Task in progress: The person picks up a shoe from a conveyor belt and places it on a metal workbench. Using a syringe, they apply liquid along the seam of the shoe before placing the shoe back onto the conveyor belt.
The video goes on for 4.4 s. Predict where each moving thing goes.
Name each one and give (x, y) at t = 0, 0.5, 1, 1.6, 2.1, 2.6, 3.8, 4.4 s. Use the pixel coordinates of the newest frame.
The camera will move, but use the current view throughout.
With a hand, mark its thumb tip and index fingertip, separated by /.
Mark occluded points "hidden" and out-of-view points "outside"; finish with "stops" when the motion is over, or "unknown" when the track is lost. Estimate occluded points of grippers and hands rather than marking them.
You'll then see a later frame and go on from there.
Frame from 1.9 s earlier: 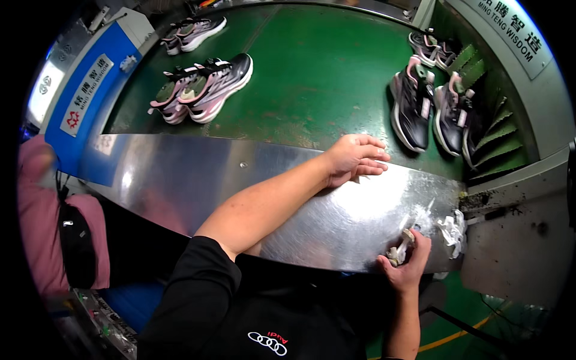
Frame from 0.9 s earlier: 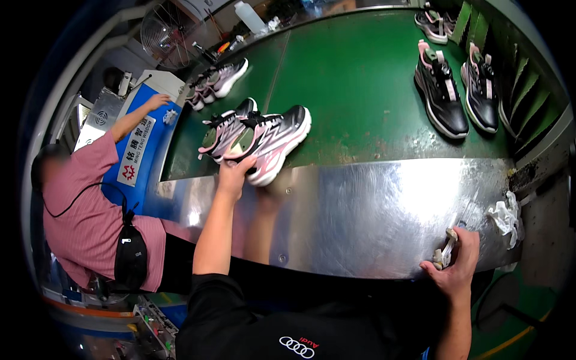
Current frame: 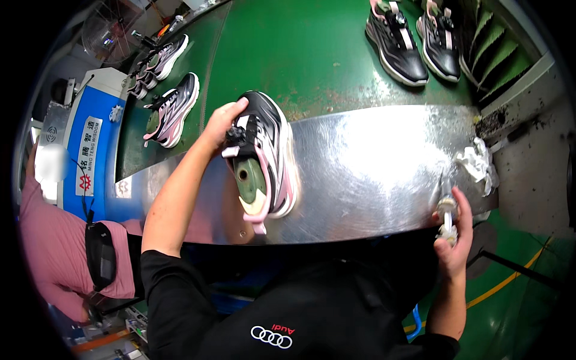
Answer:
clear syringe with taped grip: (446, 203) (436, 208) (341, 221) (320, 221) (335, 220) (341, 213) (338, 249) (339, 267)
black and pink sneaker: (261, 157) (281, 179) (293, 205) (298, 210) (288, 200) (270, 190) (261, 179) (262, 181)
left hand: (243, 97)/(251, 108) (230, 151)/(246, 111) (244, 208)/(244, 143) (246, 216)/(243, 152) (233, 200)/(236, 138) (219, 172)/(229, 119) (208, 134)/(238, 111) (209, 125)/(235, 112)
right hand: (440, 245)/(452, 190) (468, 289)/(444, 197) (484, 323)/(360, 220) (452, 330)/(327, 220) (455, 323)/(343, 224) (428, 312)/(351, 211) (389, 332)/(346, 256) (379, 347)/(344, 275)

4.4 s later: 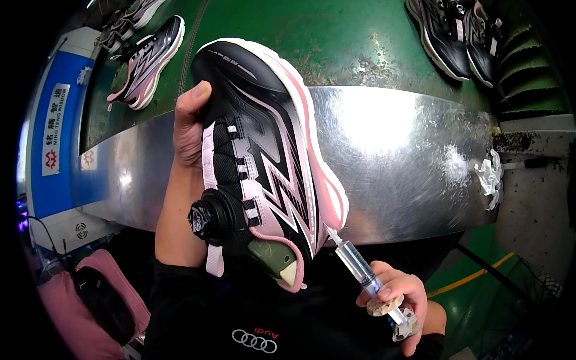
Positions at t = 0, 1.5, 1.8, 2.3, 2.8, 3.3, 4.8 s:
clear syringe with taped grip: (369, 282) (346, 261) (350, 270) (364, 314) (410, 345) (419, 332) (398, 299)
black and pink sneaker: (265, 162) (254, 208) (269, 208) (273, 212) (309, 213) (329, 211) (344, 188)
left hand: (197, 82)/(238, 66) (192, 256)/(204, 225) (233, 292)/(248, 241) (263, 301)/(291, 251) (339, 282)/(362, 269) (370, 265)/(386, 249) (395, 254)/(414, 236)
right hand: (407, 358)/(379, 295) (354, 337)/(346, 268) (360, 348)/(349, 279) outside/(362, 322) outside outside/(412, 358) (364, 326)/(378, 313)

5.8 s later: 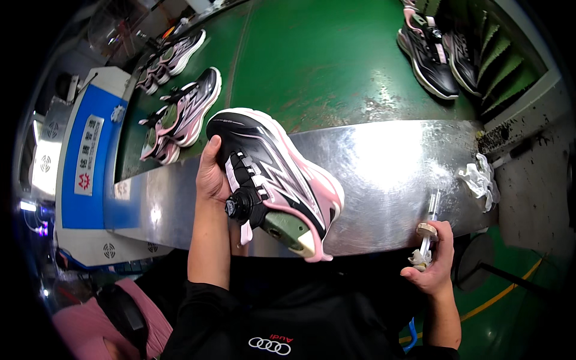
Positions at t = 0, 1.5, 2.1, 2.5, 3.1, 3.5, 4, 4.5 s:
clear syringe with taped grip: (429, 227) (377, 238) (365, 233) (379, 237) (479, 191) (452, 216) (442, 192) (443, 200)
black and pink sneaker: (275, 184) (281, 196) (279, 196) (278, 196) (293, 195) (285, 203) (338, 184) (411, 57)
left hand: (216, 134)/(239, 123) (230, 160)/(254, 128) unknown
right hand: (399, 274)/(430, 223) (448, 300)/(389, 238) (426, 307)/(378, 238) (445, 313)/(399, 237) (492, 221)/(487, 182) (435, 253)/(455, 206) (417, 223)/(444, 182) (418, 223)/(444, 185)

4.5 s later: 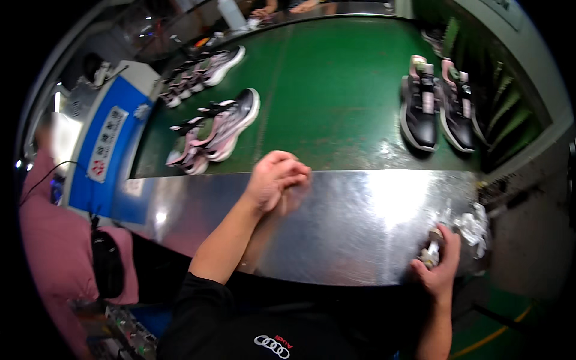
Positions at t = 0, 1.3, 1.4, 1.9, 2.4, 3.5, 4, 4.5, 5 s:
clear syringe with taped grip: (435, 243) (424, 256) (431, 261) (429, 274) (392, 268) (351, 268) (360, 263) (364, 261) (361, 271)
black and pink sneaker: (229, 125) (229, 125) (229, 125) (292, 209) (263, 231) (241, 237) (253, 222) (267, 215) (279, 209)
left hand: (289, 160)/(292, 160) (227, 216)/(224, 187) (233, 170)/(237, 160) (289, 157)/(289, 141) (275, 226)/(280, 177) (279, 250)/(277, 193) (265, 226)/(271, 174) (252, 200)/(281, 170) (252, 179)/(281, 154)
right hand: (410, 262)/(438, 229) (398, 282)/(429, 247) (405, 286)/(436, 250) (414, 315)/(437, 262) (461, 340)/(399, 272) (434, 339)/(356, 272) (435, 333)/(368, 261) (425, 330)/(368, 262) (406, 336)/(361, 275)

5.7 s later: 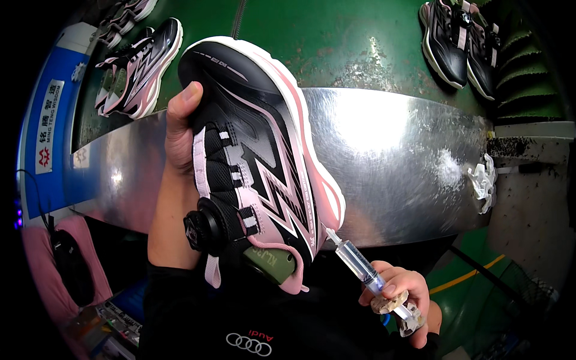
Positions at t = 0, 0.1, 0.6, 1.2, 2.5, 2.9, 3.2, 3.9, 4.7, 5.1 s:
clear syringe with taped grip: (373, 282) (373, 281) (367, 279) (350, 265) (349, 306) (377, 345) (401, 350) (405, 340) (386, 318) (385, 313)
black and pink sneaker: (261, 164) (260, 164) (255, 170) (230, 182) (274, 224) (296, 240) (311, 240) (337, 230) (339, 211) (336, 204)
left hand: (176, 83)/(229, 59) (182, 81)/(228, 63) (188, 77)/(222, 68) (150, 148)/(167, 136) (245, 305)/(267, 251) (281, 305)/(316, 267) (323, 291)/(347, 278) (363, 271)/(379, 251) (378, 270)/(400, 249) (382, 268)/(403, 245)
right hand: (422, 348)/(383, 293) (420, 348)/(383, 293) (402, 345)/(372, 287) (367, 334)/(353, 269) outside/(345, 311) outside/(374, 356) outside outside (347, 341)/(365, 332) (349, 334)/(363, 326)

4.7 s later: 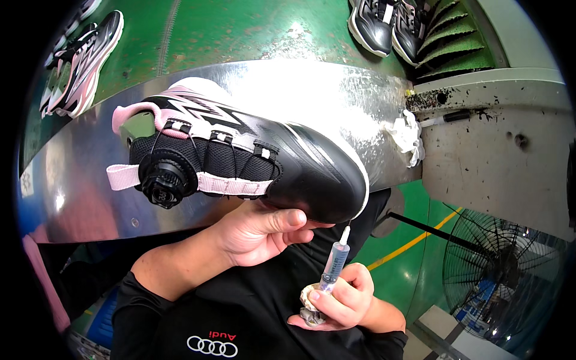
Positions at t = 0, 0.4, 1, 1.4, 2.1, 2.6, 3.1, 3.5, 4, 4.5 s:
clear syringe with taped grip: (329, 275) (327, 271) (382, 244) (359, 147) (357, 151) (356, 172) (364, 163) (375, 157) (380, 162) (387, 161)
black and pink sneaker: (245, 157) (242, 151) (240, 169) (238, 132) (353, 7) stops
black and pink sneaker: (88, 66) (88, 66) (88, 66) (88, 66) (88, 66) (104, 46) (127, 83) (182, 112) (193, 104) (207, 128)
left hand: (300, 217)/(320, 195) (302, 214)/(321, 191) (264, 241)/(285, 215) (223, 202)/(236, 146) (88, 99)/(78, 93) (123, 65)/(100, 47) (126, 109)/(105, 70) (154, 172)/(136, 115) (180, 38)/(178, 41) (157, 84)/(181, 32)
right hand: (297, 309)/(309, 293) (297, 301)/(306, 287) (327, 286)/(375, 257) (330, 178)/(362, 141) (323, 179)/(358, 145) (327, 194)/(360, 161) (333, 199)/(361, 162) (352, 180)/(367, 160) (376, 178)/(384, 157) (413, 233)/(392, 159)

